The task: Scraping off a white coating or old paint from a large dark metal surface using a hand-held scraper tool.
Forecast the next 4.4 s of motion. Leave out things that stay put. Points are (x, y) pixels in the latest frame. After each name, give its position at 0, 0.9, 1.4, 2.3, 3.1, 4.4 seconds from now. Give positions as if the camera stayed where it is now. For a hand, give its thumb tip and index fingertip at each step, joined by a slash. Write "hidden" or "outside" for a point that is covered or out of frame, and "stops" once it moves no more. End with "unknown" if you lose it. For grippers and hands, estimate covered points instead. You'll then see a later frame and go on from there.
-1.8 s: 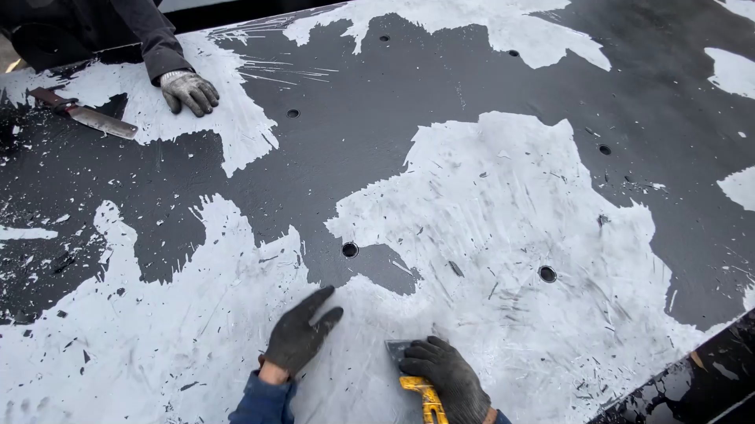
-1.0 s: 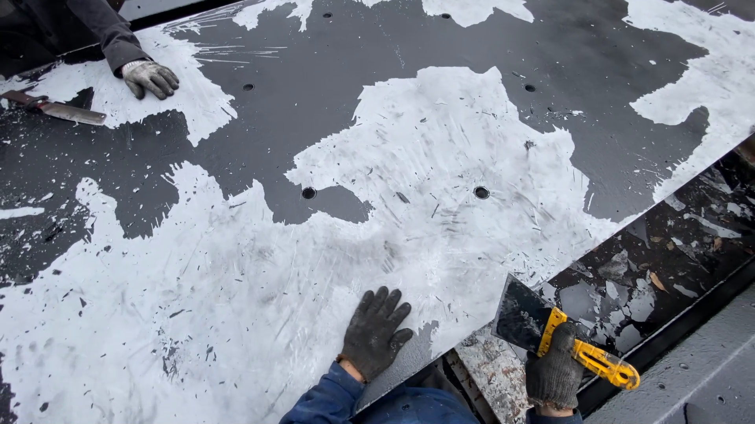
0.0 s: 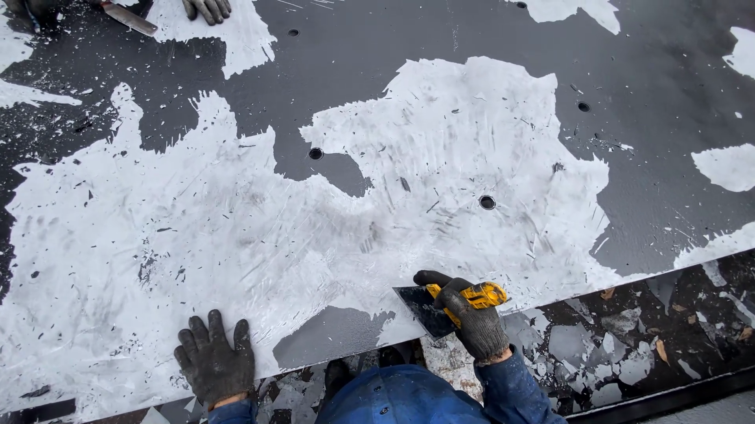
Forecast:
yellow-handled metal scraper: (446, 304) (384, 265) (385, 294) (400, 339) (401, 356) (377, 407)
left hand: (245, 325)/(213, 315) (238, 320)/(208, 319) (238, 323)/(209, 315) (234, 322)/(213, 315) (368, 367)/(361, 343) (345, 393)/(347, 396)
right hand: (445, 298)/(441, 306) (382, 255)/(387, 268) (387, 280)/(386, 297) (404, 350)/(373, 330) (377, 357)/(364, 356) (341, 387)/(331, 382)

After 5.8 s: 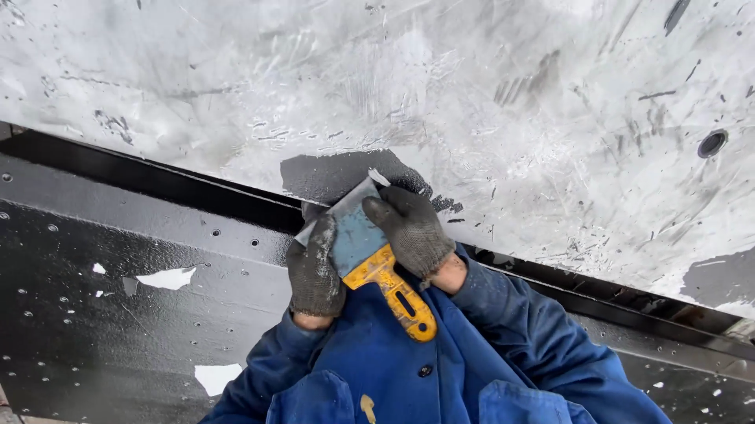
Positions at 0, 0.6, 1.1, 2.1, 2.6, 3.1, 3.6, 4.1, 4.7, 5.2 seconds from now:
yellow-handled metal scraper: (373, 266) (433, 277) (472, 301) (430, 300) (415, 300) (399, 296) (444, 304) (421, 292) (420, 291) (446, 298)
left hand: (330, 222)/(327, 221) (382, 247)/(388, 234) (444, 253)/(435, 261) (409, 247)/(408, 257) (401, 241)/(399, 256) (372, 240)/(368, 252) (436, 240)/(434, 256) (395, 238)/(394, 254) (390, 233)/(394, 255) (419, 239)/(421, 259)
right hand: (368, 204)/(373, 207) (425, 227)/(426, 222) (467, 305)/(464, 266) (419, 263)/(427, 246) (413, 259)/(417, 245) (389, 258)/(396, 243) (432, 269)/(437, 257) (407, 254)/(412, 241) (405, 252)/(406, 250) (430, 262)/(432, 256)

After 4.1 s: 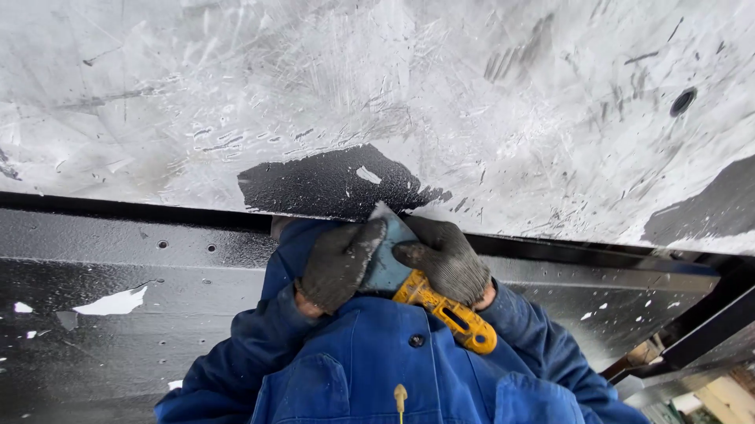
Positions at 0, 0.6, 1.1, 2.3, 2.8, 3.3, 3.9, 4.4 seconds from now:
yellow-handled metal scraper: (414, 290) (414, 290) (441, 292) (448, 292) (456, 291) (452, 282) (449, 289) (464, 285)
left hand: (377, 235)/(377, 251) (371, 231)/(378, 252) (405, 234)/(408, 254) (422, 229)/(418, 238) (435, 224)/(430, 236) (424, 223)/(417, 232) (429, 225)/(419, 234) (442, 225)/(432, 231)
right hand: (395, 253)/(396, 235) (393, 252)/(393, 248) (421, 257)/(420, 249) (440, 251)/(432, 239) (446, 250)/(442, 232) (447, 243)/(437, 230) (443, 250)/(438, 234) (454, 249)/(448, 231)

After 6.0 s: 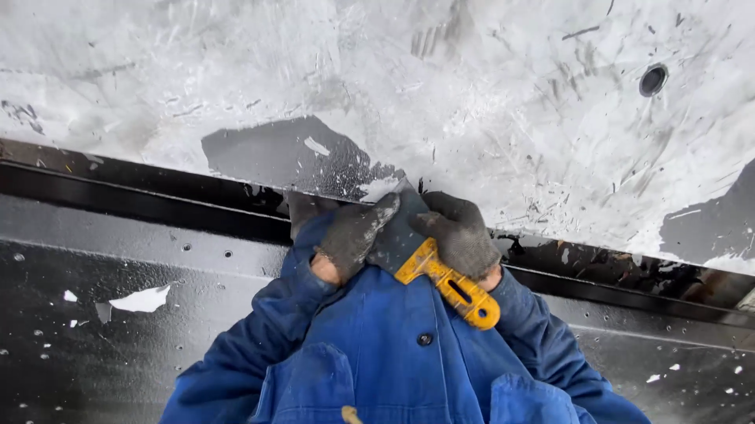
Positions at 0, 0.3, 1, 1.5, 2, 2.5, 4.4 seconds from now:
yellow-handled metal scraper: (421, 261) (415, 267) (416, 275) (426, 256) (434, 274) (424, 270) (519, 201)
left hand: (299, 185)/(359, 166) (384, 212)/(367, 196) (350, 195)/(361, 171) (402, 198)/(394, 214) (373, 201)/(384, 210) (359, 201)/(370, 197) (416, 192)/(414, 175)
right hand: (413, 230)/(411, 220) (403, 221)/(400, 210) (416, 223)/(413, 213) (419, 220)/(415, 208) (415, 223)/(414, 211) (411, 230)/(413, 218) (518, 208)/(508, 193)

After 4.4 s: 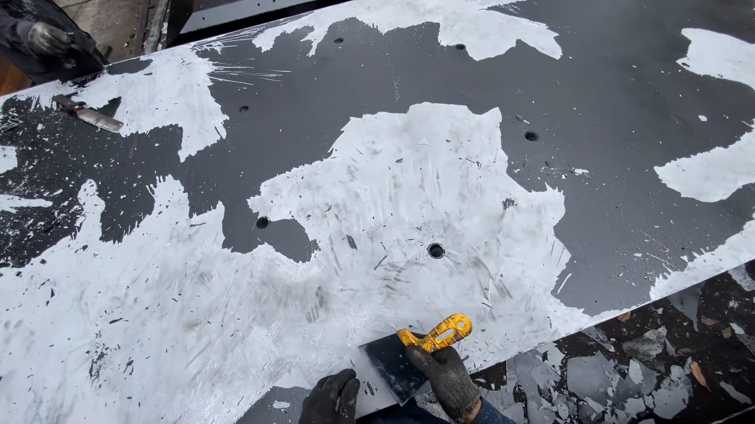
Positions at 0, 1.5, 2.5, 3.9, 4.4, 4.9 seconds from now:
yellow-handled metal scraper: (415, 349) outside outside outside outside outside
left hand: (355, 391)/(353, 381) outside/(299, 412) outside/(327, 407) outside/(337, 397) outside/(340, 419) (337, 422)/(334, 395)
right hand: (412, 353)/(410, 349) outside/(308, 418) outside outside/(331, 420) outside/(332, 418) outside/(336, 403)

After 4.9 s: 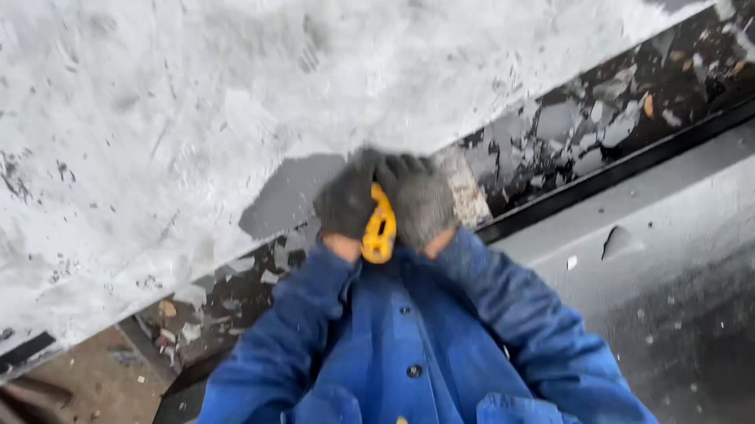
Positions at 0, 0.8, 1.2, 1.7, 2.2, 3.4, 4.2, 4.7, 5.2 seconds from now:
yellow-handled metal scraper: (380, 203) (418, 176) (452, 165) (477, 136) (466, 154) (530, 98) outside (480, 11) (330, 99)
left hand: (384, 168)/(373, 142) (408, 160)/(397, 130) (338, 110)/(317, 76) (340, 104)/(326, 72) (342, 97)/(329, 69) (330, 102)/(296, 74) unknown
right hand: (375, 176)/(377, 150) (424, 155)/(419, 126) (442, 146)/(453, 123) (476, 106)/(478, 98) (456, 120)/(458, 107) (529, 95)/(545, 55) outside (499, 29)/outside (351, 119)/(332, 74)

